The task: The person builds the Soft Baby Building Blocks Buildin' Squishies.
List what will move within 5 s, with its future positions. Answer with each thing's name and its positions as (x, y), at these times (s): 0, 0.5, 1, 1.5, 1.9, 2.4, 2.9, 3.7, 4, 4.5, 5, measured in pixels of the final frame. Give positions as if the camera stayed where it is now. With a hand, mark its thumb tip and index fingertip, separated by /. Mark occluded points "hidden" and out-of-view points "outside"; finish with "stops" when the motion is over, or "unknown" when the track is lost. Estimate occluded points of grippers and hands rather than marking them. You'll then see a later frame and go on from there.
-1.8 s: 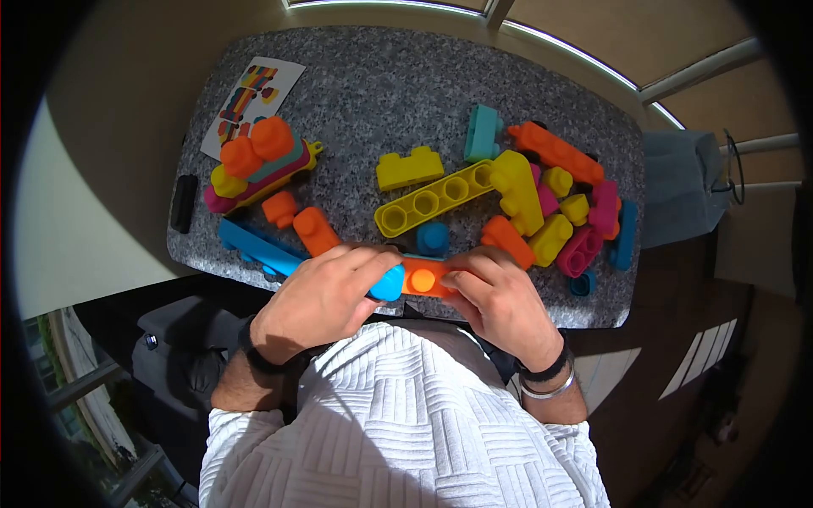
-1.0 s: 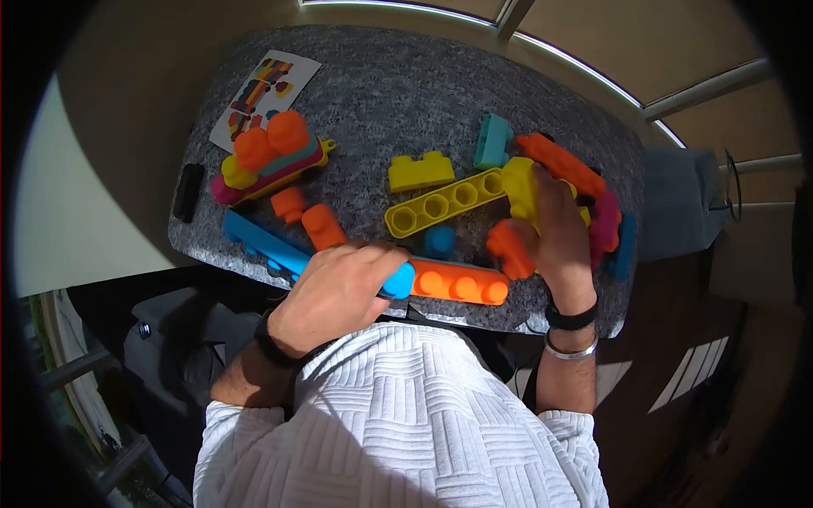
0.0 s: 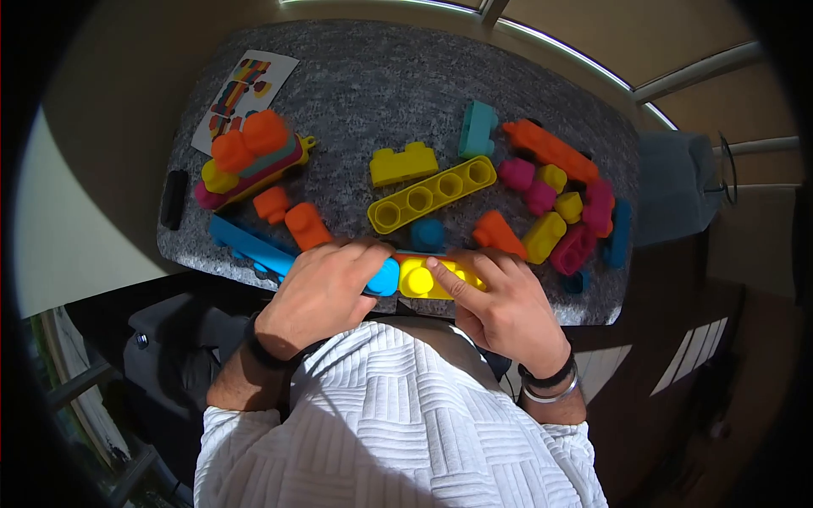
block wagon with teal base and orange layer: (409, 260) (433, 258) stops
pink two-stud block: (598, 207) (598, 207) (600, 203) (621, 206) (455, 292) (403, 316) (397, 283) stops
pink two-stud block: (573, 250) (573, 250) (575, 250) (594, 248) (488, 372) (482, 362) (505, 281) (471, 287) (470, 283) (475, 284) (481, 291)
long blue four-stud block: (254, 248) (254, 248) (254, 248) (254, 248) (254, 248) (254, 248) (254, 248) (254, 248) (254, 248) (250, 255) (262, 291)
left hand: (368, 292)/(384, 252) (366, 293)/(385, 248) (368, 304)/(370, 232) (365, 303)/(369, 241) (426, 337)/(460, 312) (406, 343)/(443, 288) (390, 302)/(414, 251) (383, 299)/(404, 254) (381, 298)/(412, 245) (291, 293)/(290, 254) (276, 320)/(141, 257)
right hand: (466, 304)/(434, 259) (498, 272)/(506, 226) (560, 258)/(584, 222) (583, 251)/(591, 227) (487, 393)/(462, 360) (506, 377)/(476, 360) (486, 312)/(508, 250) (466, 306)/(470, 253) (471, 305)/(473, 255) (471, 306)/(473, 253) (470, 336)/(495, 279)

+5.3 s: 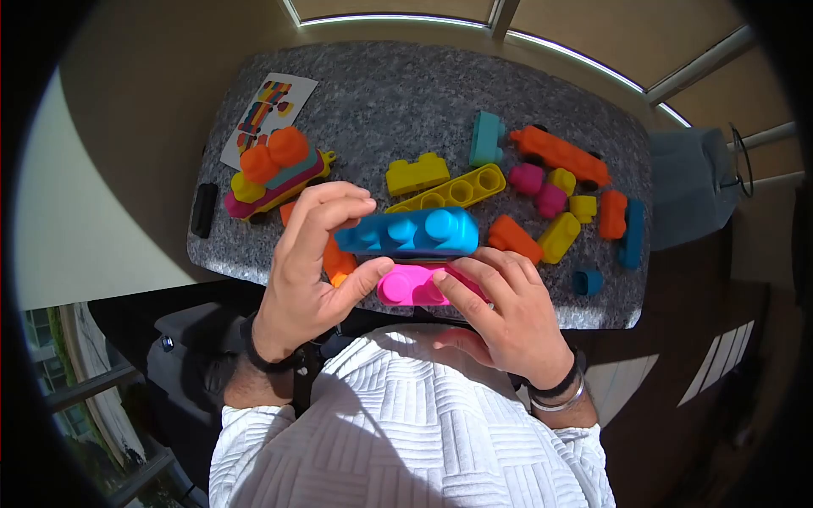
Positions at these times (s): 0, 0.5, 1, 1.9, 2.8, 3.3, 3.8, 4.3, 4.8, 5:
block wagon with teal base and orange layer: (440, 258) (440, 258) (440, 258) (445, 258) (443, 255) (443, 255) (449, 258) (456, 260) (465, 281) (464, 283)
pink two-stud block: (414, 284) (414, 284) (414, 284) (420, 261) (405, 261) (405, 261) hidden hidden hidden hidden
pink two-stud block: (467, 286) (474, 284) (493, 283) (482, 261) (474, 259) (472, 260) hidden hidden hidden hidden
long blue four-stud block: (406, 234) (380, 182) (382, 220) (447, 287) (447, 285) (445, 284) (447, 285) (462, 286) (470, 286) (469, 297)
small orange one-stud block: (288, 213) (288, 213) (288, 213) (288, 213) (296, 213) (286, 233) (385, 294) (396, 295) (410, 284) (399, 295)
left hand: (393, 259)/(372, 204) (357, 236)/(358, 186) (327, 241)/(318, 203) (390, 305)/(409, 261) (284, 233)/(298, 194) (300, 248)/(287, 215) (398, 323)/(403, 263) (400, 311)/(415, 251) (388, 300)/(390, 240) (376, 311)/(376, 229)
right hand: (436, 344)/(438, 281) (457, 309)/(447, 275) (456, 316)/(489, 264) (486, 306)/(469, 272) (484, 296)/(464, 271) (480, 298)/(463, 272) (486, 298)/(463, 270) (484, 303)/(503, 244) (492, 298)/(504, 243) (492, 317)/(508, 246)

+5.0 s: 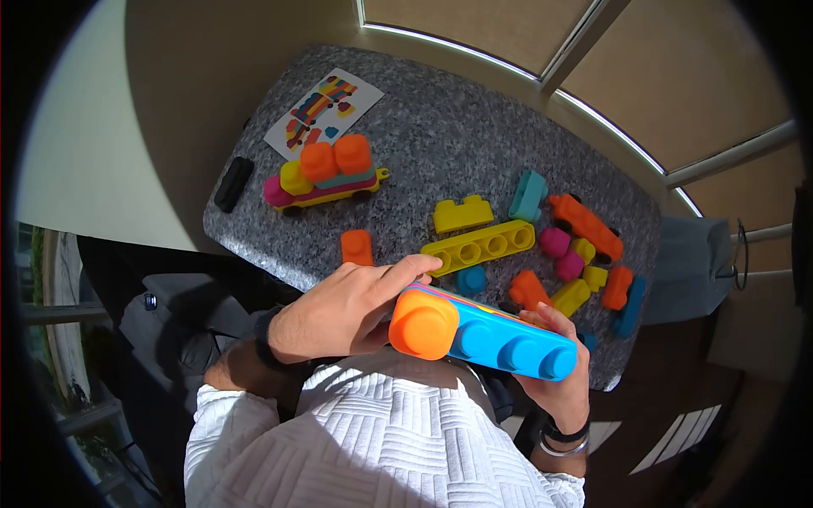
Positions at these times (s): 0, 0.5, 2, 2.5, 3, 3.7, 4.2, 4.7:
block wagon with teal base and orange layer: (480, 324) (492, 162) (480, 167) (509, 162) (533, 162) stops
yellow three-stud block: hidden (501, 156) (488, 160) (520, 155) (550, 158) (557, 158) stops
pink two-stud block: hidden (461, 148) (467, 148) (500, 140) (534, 138) stops
pink two-stud block: hidden (539, 156) hidden (538, 147) (569, 154) (583, 158) stops
long blue four-stud block: (489, 339) (511, 127) (502, 129) (536, 125) (565, 130) stops
small orange one-stud block: (423, 324) (458, 103) (468, 108) (511, 102) (548, 103) stops
block wagon with yellow base: (323, 177) (323, 177) (381, 165) (415, 152) (439, 139) stops
orange wheeled base: (586, 226) (586, 226) (586, 226) (586, 226) (586, 226) (582, 218) (615, 212) (452, 331)
left hand: (408, 336)/(429, 261) (439, 155)/(435, 106) (350, 188)/(339, 154) (383, 174)/(371, 147) (402, 165)/(383, 136) (367, 236)/(359, 206) (362, 250)/(355, 216) (387, 283)/(387, 240)
right hand: (504, 360)/(536, 302) (529, 164)/(539, 138) (509, 154)/(500, 107) (540, 154)/(542, 104) (567, 164)/(576, 113) (587, 235)/(591, 210) (620, 234)/(626, 194) (468, 355)/(460, 310)

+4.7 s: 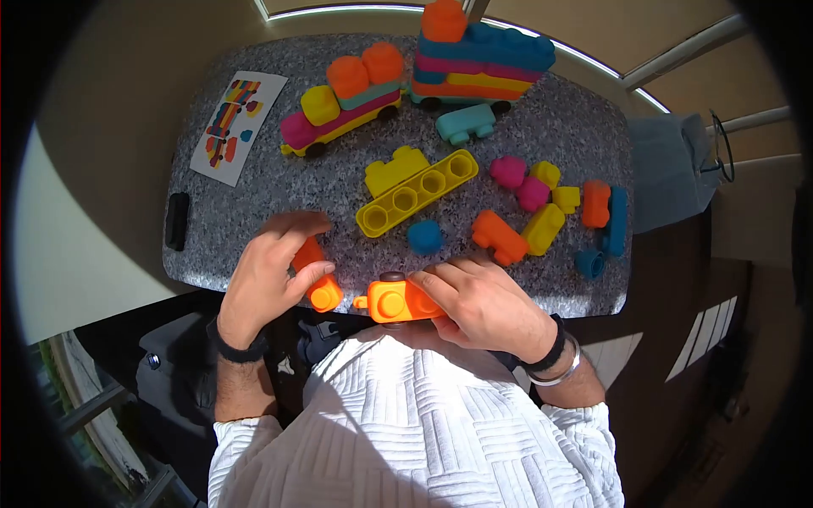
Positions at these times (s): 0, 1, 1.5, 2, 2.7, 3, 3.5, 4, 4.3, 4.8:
orange wheeled base: (417, 300) (432, 271) (432, 271) (439, 278) (439, 266) (429, 265) (426, 265) (423, 261) stops
blue three-stud block: hidden (617, 216) (555, 218) (434, 273) (426, 275) (415, 275) stops
small yellow one-stud block: (567, 198) (567, 198) (567, 198) (567, 198) (567, 195) (570, 191) (526, 242) (471, 278) stops
left hand: (332, 269)/(319, 225) (291, 241)/(291, 212) (370, 273)/(364, 224) (399, 299)/(405, 256) (390, 290)/(401, 250) (381, 290)/(391, 251) (379, 290)/(389, 251) (380, 289)/(388, 250) (378, 294)/(385, 248) (275, 253)/(296, 213)
right hand: (444, 319)/(417, 275) (605, 233)/(625, 210) (574, 265)/(581, 215) (466, 296)/(466, 256) (561, 218)/(561, 193) (565, 213)/(560, 194) (516, 260)/(530, 226) (463, 306)/(472, 265) (461, 316)/(472, 260) (508, 247)/(501, 224)

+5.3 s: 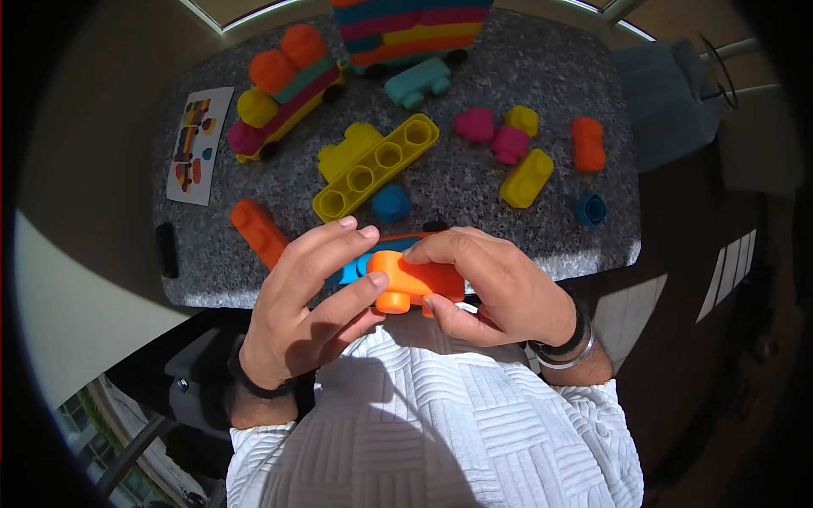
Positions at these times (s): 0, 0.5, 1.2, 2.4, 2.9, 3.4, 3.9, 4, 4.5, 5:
blue three-stud block: (362, 264) (395, 258) (400, 257) (390, 247) (382, 244) (383, 244) (384, 244) (383, 242) (369, 243) (369, 243)
orange two-stud block: (414, 281) (342, 272) (358, 269) (359, 270) (358, 271) (359, 271) (359, 271) (360, 269) (342, 272) (351, 270)
orange two-stud block: (588, 145) (588, 145) (585, 131) (429, 264) (424, 258) (424, 256) (424, 260) stops
small yellow one-stud block: (521, 121) (521, 121) (521, 121) (521, 121) (521, 121) (521, 121) (521, 121) (521, 121) (520, 121) (503, 146)
left hand: (388, 315)/(388, 269) (347, 297)/(335, 244) (350, 287)/(353, 242) (357, 287)/(354, 244) (357, 287)/(357, 243) (359, 287)/(356, 245) (359, 288)/(359, 241) (362, 293)/(361, 244) (349, 306)/(337, 257) (354, 300)/(347, 259)
right hand: (433, 302)/(415, 253) (438, 276)/(440, 255) (525, 170)/(541, 140) (457, 282)/(407, 243) (437, 276)/(403, 239) (434, 273)/(402, 241) (426, 277)/(402, 238) (419, 292)/(409, 235) (540, 135)/(514, 113) (531, 159)/(515, 126)

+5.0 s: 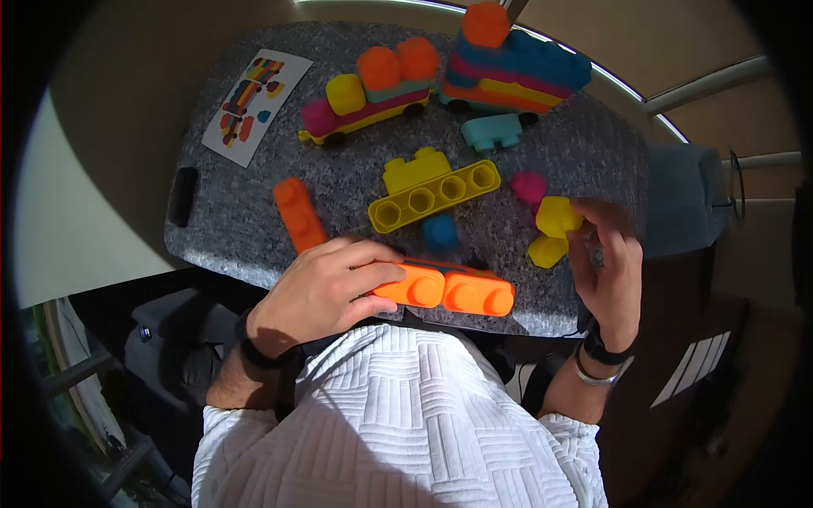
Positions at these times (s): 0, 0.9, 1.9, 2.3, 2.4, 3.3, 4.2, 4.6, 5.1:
orange wheeled base: (438, 265) (432, 264) (420, 264) (435, 267) (436, 267) (426, 262) (440, 268) stops
orange two-stud block: (408, 284) (409, 285) (387, 284) (397, 285) (398, 285) (404, 283) (407, 289) stops
orange two-stud block: (478, 295) (455, 273) (476, 295) (473, 277) (473, 278) hidden (479, 279) hidden hidden
small yellow one-stud block: (558, 216) (462, 297) (446, 295) (453, 296) (453, 296) (457, 297) (460, 299) (460, 299) (471, 301)
small blue one-stud block: (440, 231) (440, 231) (470, 235) (496, 302) (494, 302) (484, 313) (501, 304) hidden hidden
yellow two-stud block: (547, 249) (547, 249) (547, 249) (547, 249) (547, 249) (547, 249) (551, 246) (524, 296) (392, 296)
left hand: (392, 311)/(397, 272) (390, 310)/(396, 269) (376, 309)/(375, 268) (381, 309)/(384, 267) (382, 309)/(384, 268) (387, 310)/(387, 268) (391, 322)/(387, 271) (411, 355)/(407, 295) (388, 324)/(390, 290)
right hand: (576, 233)/(576, 204) (472, 317)/(468, 286) (486, 248)/(485, 221) (505, 323)/(512, 297) (503, 322)/(510, 297) (451, 321)/(446, 268) (561, 260)/(555, 224) (510, 315)/(542, 261) (454, 329)/(464, 273)

